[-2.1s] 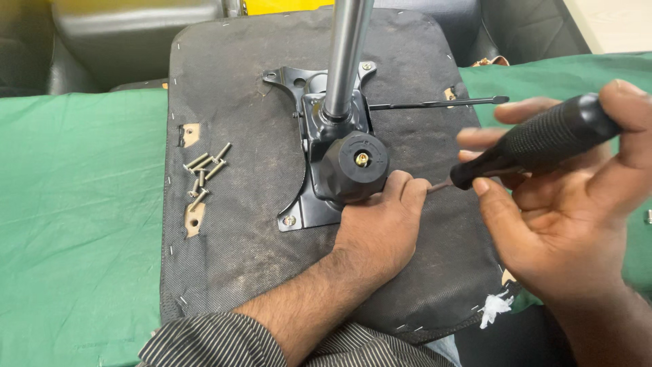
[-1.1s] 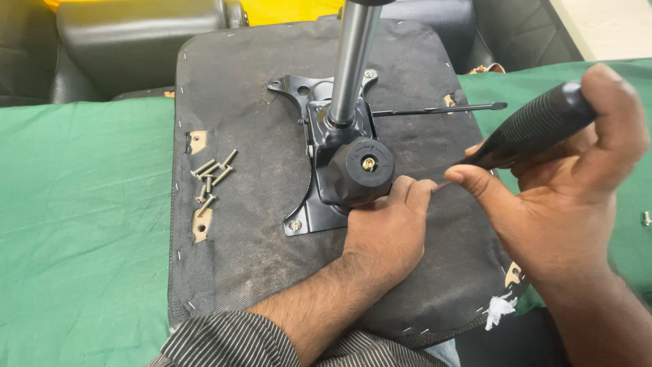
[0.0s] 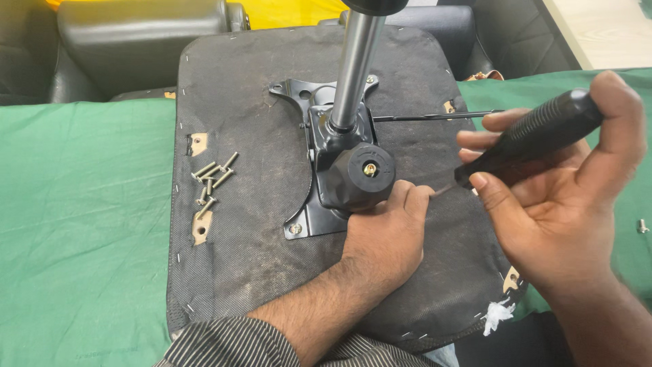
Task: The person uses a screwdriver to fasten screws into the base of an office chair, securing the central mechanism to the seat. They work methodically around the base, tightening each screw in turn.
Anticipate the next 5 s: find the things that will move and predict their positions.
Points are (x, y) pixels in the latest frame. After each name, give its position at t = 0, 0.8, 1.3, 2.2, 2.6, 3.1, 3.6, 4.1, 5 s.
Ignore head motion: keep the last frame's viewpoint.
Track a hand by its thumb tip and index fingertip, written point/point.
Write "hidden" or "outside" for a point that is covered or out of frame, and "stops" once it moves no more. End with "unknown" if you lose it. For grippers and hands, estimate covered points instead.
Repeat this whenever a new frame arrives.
black-handled screwdriver: (494, 160) (498, 165) (501, 173) (495, 168) (503, 169) (495, 166) stops
left hand: (407, 227)/(418, 192) (411, 216)/(412, 203) stops
right hand: (475, 179)/(594, 92) (434, 203)/(431, 189) (434, 203)/(434, 188) (439, 204)/(425, 190) (433, 201)/(437, 187) (434, 203)/(440, 192) (442, 203)/(427, 179) (431, 202)/(443, 190) (430, 204)/(439, 189)

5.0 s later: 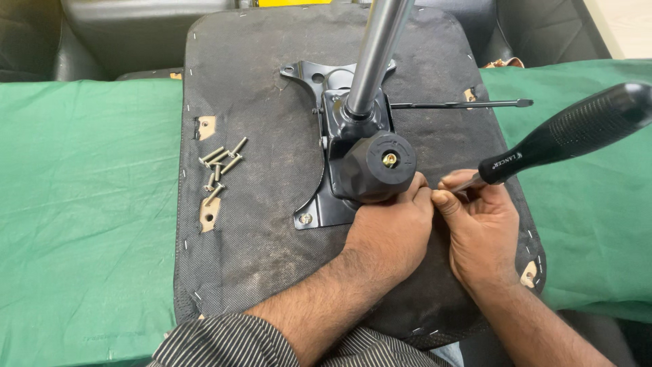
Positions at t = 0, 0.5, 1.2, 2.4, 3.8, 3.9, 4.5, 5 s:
black-handled screwdriver: (517, 159) (520, 168) (509, 160) (495, 149) (511, 151) (513, 157) (500, 161) (498, 161)
right hand: (441, 194)/(451, 178) (444, 193)/(461, 178) (442, 194)/(447, 178) (442, 186)/(452, 166) (492, 166)/(594, 99) (503, 166)/(581, 99) (564, 80)/(562, 140) (617, 111)/(590, 144)

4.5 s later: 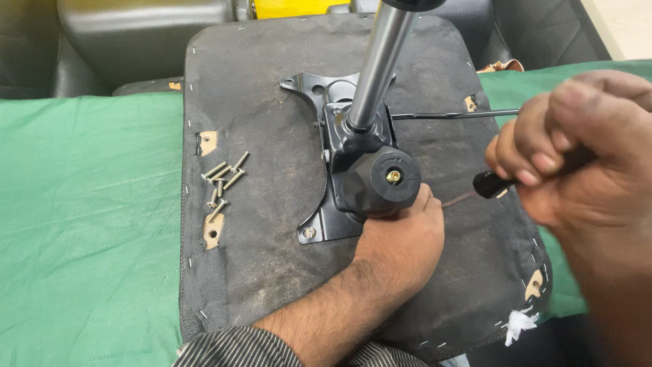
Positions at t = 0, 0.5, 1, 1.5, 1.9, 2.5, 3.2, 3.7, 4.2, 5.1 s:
black-handled screwdriver: (506, 177) (506, 181) (518, 174) (487, 184) (503, 190) (496, 177) (498, 159) (493, 187) (537, 133) (525, 141)
left hand: (419, 227)/(419, 214) (419, 230)/(421, 212) (423, 225)/(424, 209) (419, 229)/(420, 215) (420, 229)/(422, 211) (414, 234)/(415, 213) (406, 243)/(408, 212) (419, 256)/(416, 234) (425, 257)/(423, 237) (422, 247)/(417, 227)
right hand: (572, 99)/(570, 157) (630, 140)/(600, 167) (643, 75)/(609, 145) (597, 102)/(594, 159) (602, 111)/(565, 168) (605, 87)/(583, 155) (583, 66)/(550, 124) (544, 153)/(564, 157) (575, 128)/(576, 128) (580, 106)/(563, 109)

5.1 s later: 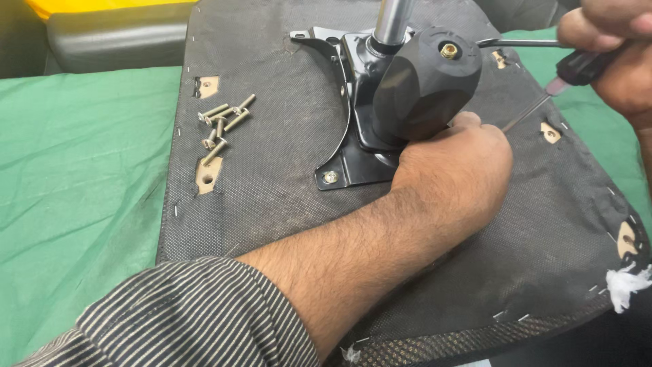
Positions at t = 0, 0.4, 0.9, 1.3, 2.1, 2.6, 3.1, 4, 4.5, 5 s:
black-handled screwdriver: (583, 67) (594, 66) (574, 71) (576, 71) (634, 181) (631, 134) (627, 131) (457, 253) (477, 239) (197, 229)
silver screw: (237, 121) (237, 121) (237, 121) (237, 121) (241, 105) (260, 97) (290, 82) (227, 222) (225, 264) hidden
left hand: (476, 184)/(465, 163) (478, 181)/(477, 159) (482, 175)/(478, 159) (483, 181)/(473, 169) (227, 128)/(223, 115) (257, 108)/(236, 100) (276, 96)/(260, 100) (204, 278)/(207, 253) (198, 328)/(202, 311) (209, 337)/(211, 304)
right hand: outside/(629, 15) outside/(623, 18) (532, 45)/(531, 71) (529, 50)/(523, 77) (583, 150)/(542, 156) (589, 125)/(541, 138) (589, 123)/(542, 141) (526, 321)/(434, 246) (538, 305)/(444, 236) (266, 286)/(232, 223)

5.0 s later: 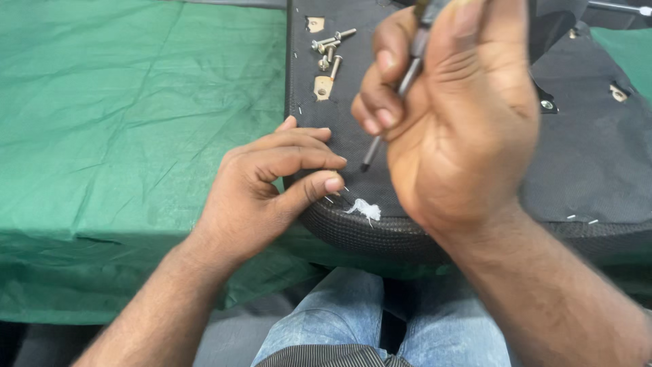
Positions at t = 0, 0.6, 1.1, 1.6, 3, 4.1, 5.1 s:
black-handled screwdriver: (426, 20) (358, 23) (356, 39) (351, 63) (368, 23) (370, 34) (298, 50)
left hand: (341, 185)/(340, 165) (337, 179)/(336, 172) (334, 173)/(335, 174) (335, 187)/(334, 159) (340, 177)/(331, 168) stops
right hand: (483, 37)/(434, 31) (357, 28)/outside (330, 120)/(309, 97) (324, 143)/(331, 132) (330, 131)/(322, 114) (333, 128)/(305, 100) (323, 147)/(302, 138)

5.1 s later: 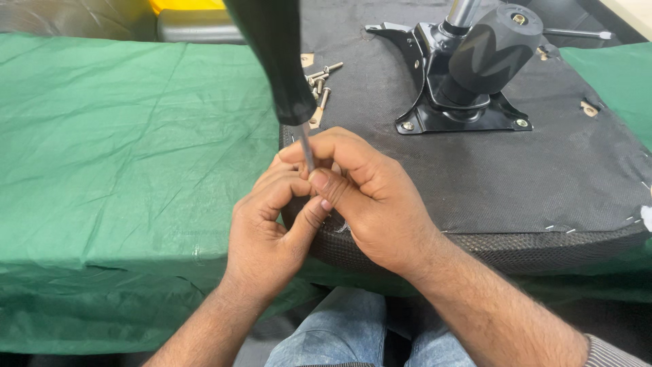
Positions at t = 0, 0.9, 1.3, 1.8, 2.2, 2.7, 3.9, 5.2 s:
black-handled screwdriver: (290, 92) (327, 71) (352, 81) (352, 83) (295, 120) (328, 76) (378, 83) (375, 103)
left hand: (329, 201)/(321, 195) (326, 194)/(319, 188) (334, 206)/(323, 194) (334, 205)/(325, 193) (333, 207)/(324, 188) (335, 207)/(322, 200) (354, 238)/(337, 218) (346, 228)/(332, 218)
right hand: (316, 175)/(296, 167) (327, 162)/(310, 151) (316, 168)/(334, 155) (332, 155)/(309, 144) (305, 187)/(317, 178) (325, 166)/(306, 156) (342, 185)/(334, 179) (345, 193)/(324, 186)

